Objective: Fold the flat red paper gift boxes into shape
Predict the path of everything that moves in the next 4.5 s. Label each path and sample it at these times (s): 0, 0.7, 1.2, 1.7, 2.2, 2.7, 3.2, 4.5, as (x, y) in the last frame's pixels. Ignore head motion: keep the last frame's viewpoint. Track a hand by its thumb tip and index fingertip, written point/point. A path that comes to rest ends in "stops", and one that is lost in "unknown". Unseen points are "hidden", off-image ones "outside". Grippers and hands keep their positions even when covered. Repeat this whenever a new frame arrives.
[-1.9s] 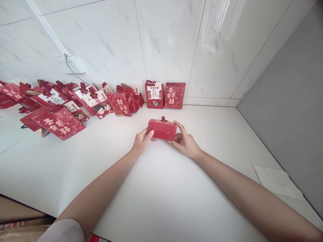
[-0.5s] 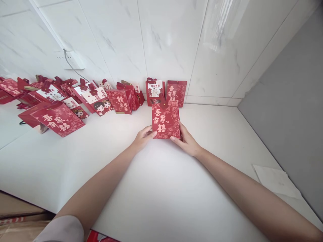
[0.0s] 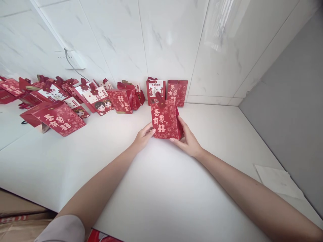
red floral gift box with gold characters: (166, 121) (167, 129) (166, 128) (165, 128) (162, 128) (164, 130) (164, 130) (166, 126)
left hand: (156, 130)/(156, 121) (165, 147)/(162, 122) (162, 139)/(162, 121) (159, 136)/(164, 125) (147, 123)/(151, 116) (153, 127)/(160, 129) (153, 128)/(161, 132) (159, 139)/(158, 121)
right hand: (172, 138)/(179, 115) (170, 142)/(170, 122) (171, 141)/(170, 121) (173, 140)/(170, 122) (170, 141)/(171, 121) (171, 140)/(171, 122) (171, 140)/(170, 124) (175, 132)/(175, 120)

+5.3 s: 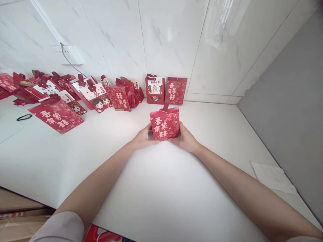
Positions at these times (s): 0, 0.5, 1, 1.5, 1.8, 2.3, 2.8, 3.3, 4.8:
left hand: (161, 142)/(159, 125) (162, 142)/(160, 127) (158, 132)/(159, 126) (158, 132)/(159, 124) (156, 131)/(158, 123) (157, 131)/(159, 123) (158, 132)/(158, 124) (156, 130)/(155, 120) (151, 123)/(152, 128)
right hand: (168, 140)/(172, 119) (168, 143)/(170, 123) (168, 142)/(169, 123) (171, 131)/(169, 125) (170, 134)/(169, 125) (170, 134)/(169, 125) (170, 134)/(169, 125) (171, 134)/(169, 123) (171, 134)/(166, 135)

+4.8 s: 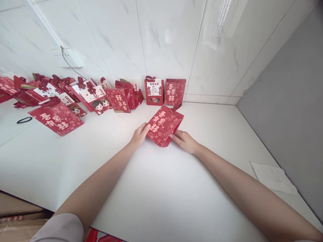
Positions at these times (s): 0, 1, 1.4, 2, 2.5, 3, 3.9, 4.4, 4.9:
left hand: (150, 125)/(152, 129) (150, 125)/(152, 129) (150, 125)/(152, 129) (150, 125)/(152, 129) (159, 137)/(159, 126) (156, 131)/(158, 135) (156, 131)/(158, 134) (156, 131)/(157, 134) (157, 134)/(154, 119)
right hand: (170, 135)/(165, 136) (170, 135)/(166, 138) (170, 135)/(166, 137) (170, 135)/(166, 137) (178, 124)/(176, 133) (180, 121)/(178, 131) (180, 122)/(179, 132) (180, 121)/(176, 133) (174, 132)/(171, 120)

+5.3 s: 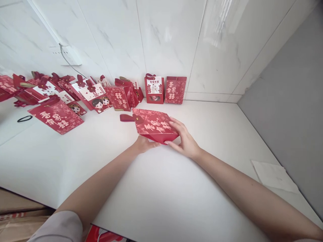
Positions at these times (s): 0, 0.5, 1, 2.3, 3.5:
red floral gift box with gold characters: (155, 126) (154, 124) (159, 130) (159, 130) (162, 123)
left hand: (161, 143)/(163, 126) (140, 121)/(165, 126) (144, 124)/(167, 127) (151, 126)/(170, 133) (153, 131)/(154, 121)
right hand: (168, 143)/(171, 121) (168, 139)/(168, 121) (165, 145)/(163, 128) (169, 138)/(164, 128) (177, 128)/(176, 127)

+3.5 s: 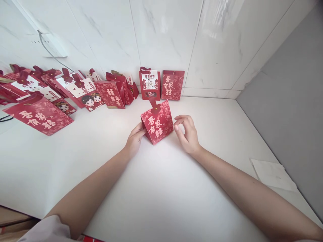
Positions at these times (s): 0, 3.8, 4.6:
right hand: (174, 128)/(174, 126) (156, 154)/(153, 153) (154, 146)/(152, 146)

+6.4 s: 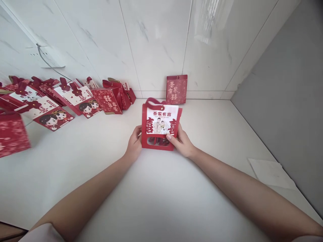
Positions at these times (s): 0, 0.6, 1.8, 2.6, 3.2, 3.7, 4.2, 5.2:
red window gift box with white couple card: (160, 126) (173, 117) (166, 123) (156, 127) (156, 126) (157, 129) (158, 126) (155, 119)
left hand: (145, 131)/(147, 126) (145, 131)/(151, 125) (151, 142)/(151, 127) (139, 131)/(144, 121) (156, 141)/(159, 132) (160, 145)/(162, 136) (160, 143)/(161, 134) (153, 135)/(151, 124)
right hand: (166, 136)/(165, 123) (176, 122)/(172, 119) (159, 144)/(153, 141) (169, 130)/(164, 123) unknown

